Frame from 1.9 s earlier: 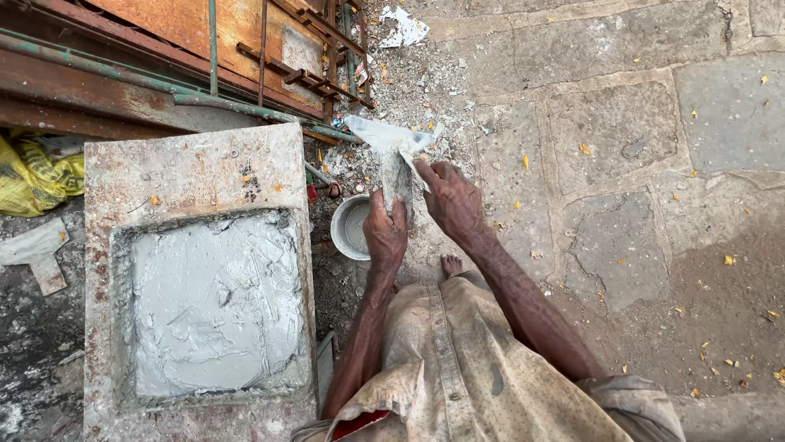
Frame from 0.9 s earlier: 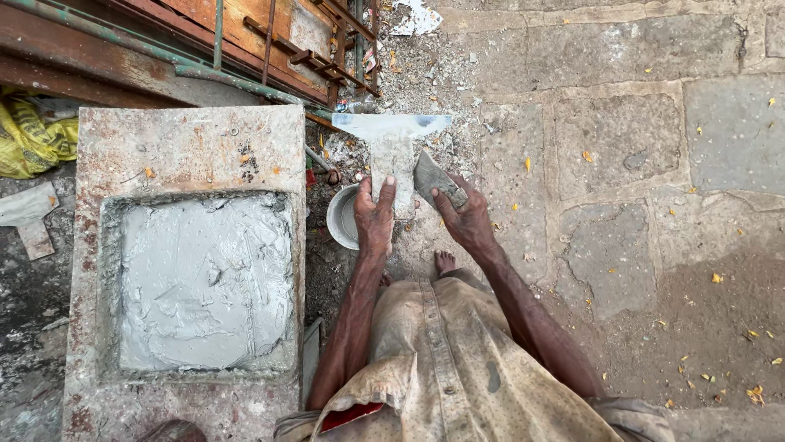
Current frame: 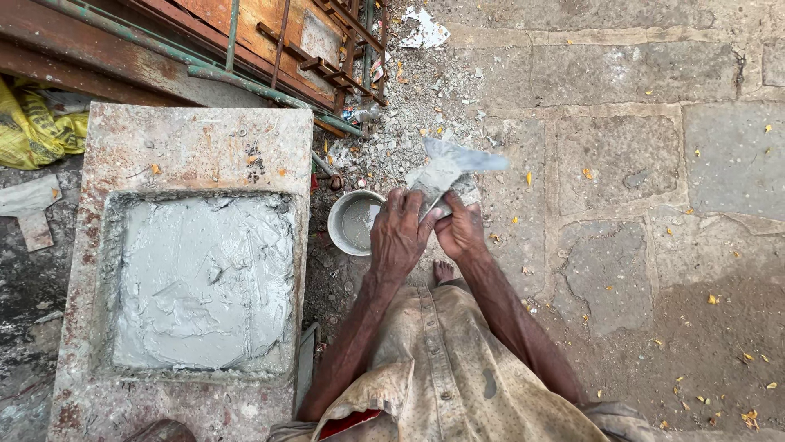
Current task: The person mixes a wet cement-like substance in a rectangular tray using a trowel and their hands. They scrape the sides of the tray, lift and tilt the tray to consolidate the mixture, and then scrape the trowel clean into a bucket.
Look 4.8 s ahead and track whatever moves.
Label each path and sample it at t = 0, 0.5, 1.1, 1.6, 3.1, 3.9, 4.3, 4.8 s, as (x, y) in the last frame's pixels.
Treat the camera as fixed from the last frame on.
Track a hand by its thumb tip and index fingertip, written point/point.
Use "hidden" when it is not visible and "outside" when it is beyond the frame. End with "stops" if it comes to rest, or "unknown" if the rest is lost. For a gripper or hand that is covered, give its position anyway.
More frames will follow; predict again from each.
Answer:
T-shaped pale blue scraper: (442, 172) (415, 178) (417, 178) (416, 168) (428, 154) (420, 170) (412, 182) (438, 166)
small rectangular gray putty blade: (461, 192) (446, 196) (454, 212) (475, 198) (466, 187) (434, 203) (419, 206) (471, 161)
left hand: (433, 213)/(417, 193) (412, 211)/(413, 201) (417, 205)/(419, 204) (423, 206)/(400, 194) (425, 192)/(422, 187) (426, 210)/(421, 200) (422, 221)/(412, 211) (442, 207)/(436, 199)
right hand: (447, 192)/(443, 193) (439, 204)/(438, 220) (456, 218)/(449, 193) (478, 213)/(473, 191) (466, 193)/(459, 173) (444, 208)/(430, 189) (427, 214)/(422, 194) (473, 166)/(468, 154)

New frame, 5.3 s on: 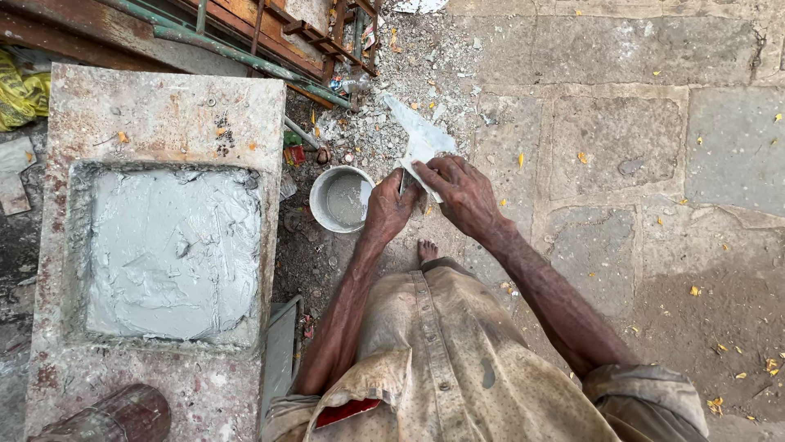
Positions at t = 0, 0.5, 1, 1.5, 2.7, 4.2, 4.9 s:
T-shaped pale blue scraper: (418, 142) (400, 147) (392, 149) (392, 135) (373, 143) (365, 145) (362, 157)
small rectangular gray putty blade: (421, 180) (399, 177) (398, 168) (426, 181) (400, 186) (389, 177) (385, 179)
left hand: (416, 185)/(411, 175) (399, 191)/(395, 182) (402, 195)/(392, 182) (398, 174)/(387, 164) (387, 184)/(378, 174) (382, 187)/(373, 176) (382, 191)/(372, 182)
right hand: (447, 183)/(416, 165) (404, 188)/(396, 162) (405, 173)/(400, 153) (443, 192)/(423, 170) (410, 197)/(399, 170) (397, 187)/(389, 166) (387, 184)/(388, 169)

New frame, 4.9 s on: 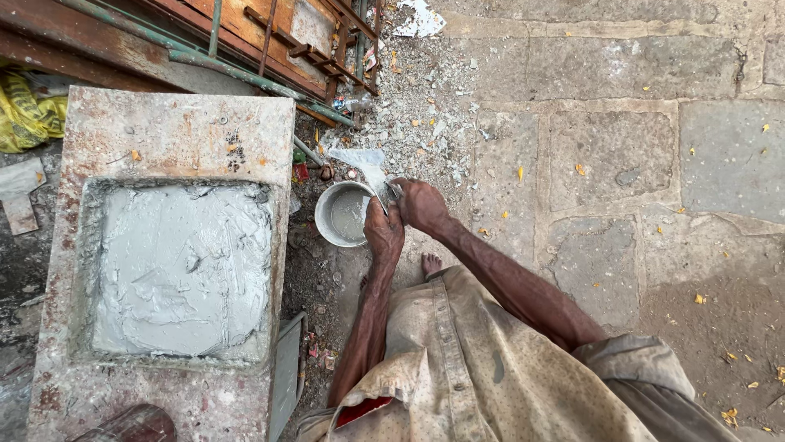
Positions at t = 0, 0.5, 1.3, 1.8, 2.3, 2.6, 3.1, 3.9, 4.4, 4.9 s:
T-shaped pale blue scraper: (370, 169) (374, 170) (404, 137) (399, 145) (403, 144) (405, 148) (405, 150) (397, 160) (407, 154) (411, 161)
small rectangular gray putty blade: (392, 190) (398, 191) (429, 175) (420, 183) (472, 151) (447, 185) (429, 193) (432, 187) (433, 191) (430, 198)
left hand: (391, 202)/(380, 193) (395, 202)/(384, 190) (411, 177)/(405, 171) (407, 184)/(396, 174) (410, 187)/(401, 179) (414, 185)/(409, 176) (414, 189)/(403, 182) (412, 190)/(391, 181) (413, 194)/(400, 181) (417, 196)/(404, 179)
right hand: (395, 195)/(395, 181) (394, 193)/(395, 180) (443, 184)/(425, 164) (435, 189)/(418, 167) (473, 153)/(473, 134) (455, 193)/(441, 172) (446, 202)/(426, 182) (438, 188)/(451, 173) (449, 201)/(427, 182) (447, 197)/(422, 185)

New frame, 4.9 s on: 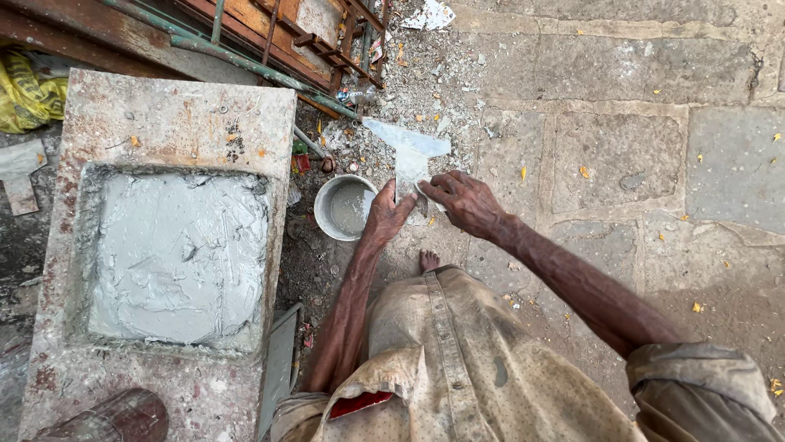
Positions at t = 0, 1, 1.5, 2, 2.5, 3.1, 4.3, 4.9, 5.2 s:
T-shaped pale blue scraper: (411, 158) (417, 150) (420, 152) (406, 160) (417, 148) (408, 139) (426, 170) (405, 172) (404, 166)
small rectangular gray putty blade: (428, 196) (442, 182) (435, 190) (420, 196) (484, 178) hidden (447, 142) (465, 148) (409, 153)
left hand: (415, 194)/(404, 176) (420, 187)/(405, 172) (420, 191)/(412, 177) (411, 199)/(403, 187) (416, 193)/(409, 180) (414, 200)/(408, 186) (417, 220)/(413, 212) (397, 214)/(393, 203) (402, 204)/(398, 199)
right hand: (445, 196)/(421, 183) (455, 191)/(440, 173) (455, 200)/(437, 177) (424, 198)/(417, 181) (486, 183)/(498, 159) (414, 165)/(403, 139) (454, 148)/(448, 148) (467, 165)/(473, 168) (415, 171)/(414, 167)

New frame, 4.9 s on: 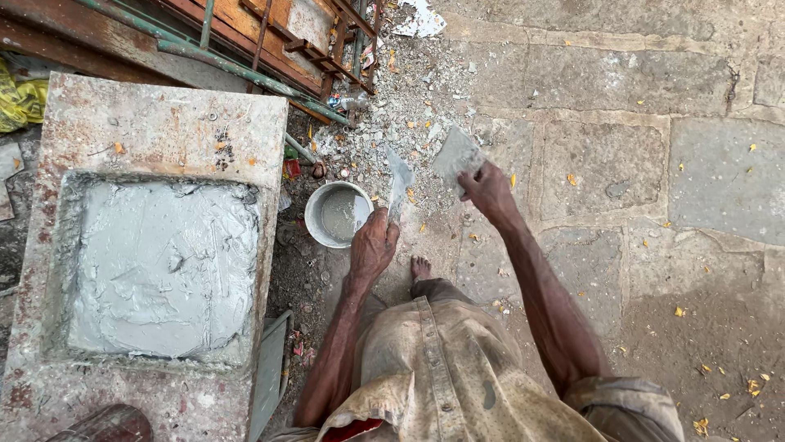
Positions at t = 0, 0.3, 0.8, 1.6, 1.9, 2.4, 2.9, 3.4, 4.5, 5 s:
T-shaped pale blue scraper: (399, 182) (397, 176) (398, 164) (377, 180) (394, 180) (401, 178) (368, 173) (379, 175) (265, 343) outside
small rectangular gray putty blade: (457, 158) (403, 163) (443, 196) (446, 198) (396, 175) (438, 190) (455, 182) (393, 179) (372, 236) (245, 383)
left hand: (390, 224)/(386, 213) (395, 214)/(391, 208) (375, 201)/(379, 179) (381, 215)/(372, 208) (392, 221)/(383, 209) (396, 223)/(389, 216) (375, 206)/(368, 196) (384, 217)/(380, 214) (297, 346)/(300, 342) outside
right hand: (460, 175)/(466, 178) (408, 182)/(408, 177) (453, 207)/(446, 204) (454, 214)/(454, 222) (406, 202)/(406, 175) (440, 190)/(447, 178) (457, 197)/(462, 203) (410, 198)/(402, 178) (377, 230)/(381, 225) (256, 368)/(260, 358)

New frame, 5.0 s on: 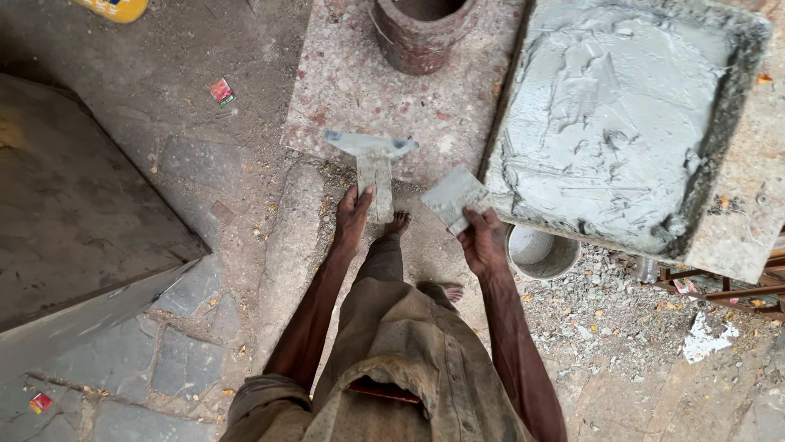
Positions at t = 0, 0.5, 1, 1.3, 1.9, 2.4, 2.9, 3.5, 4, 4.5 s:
T-shaped pale blue scraper: (373, 162) (352, 120) (362, 120) (372, 130) stops
small rectangular gray putty blade: (455, 199) (370, 129) stops
maroon cylindrical bucket: (421, 27) (421, 27) (421, 27) (433, 10) (444, 83) (469, 244) (486, 343) (486, 343) (478, 257) (499, 134)
left hand: (371, 184)/(364, 178) (367, 156)/(369, 149) (364, 152)/(352, 139) (410, 1)/outside (402, 87)/(389, 36) (434, 230)/(433, 181) (465, 322)/(477, 280) (470, 322)/(466, 276) (401, 192)/(406, 194) (461, 132)/(474, 142)
right hand: (465, 209)/(474, 214) (378, 133)/(377, 135) (426, 193)/(420, 201) (467, 242)/(464, 245) (476, 278)/(474, 275) (497, 324)/(506, 314) (461, 408)/(479, 397) (428, 359)/(448, 347) (482, 308)/(494, 294) (553, 177)/(536, 198)

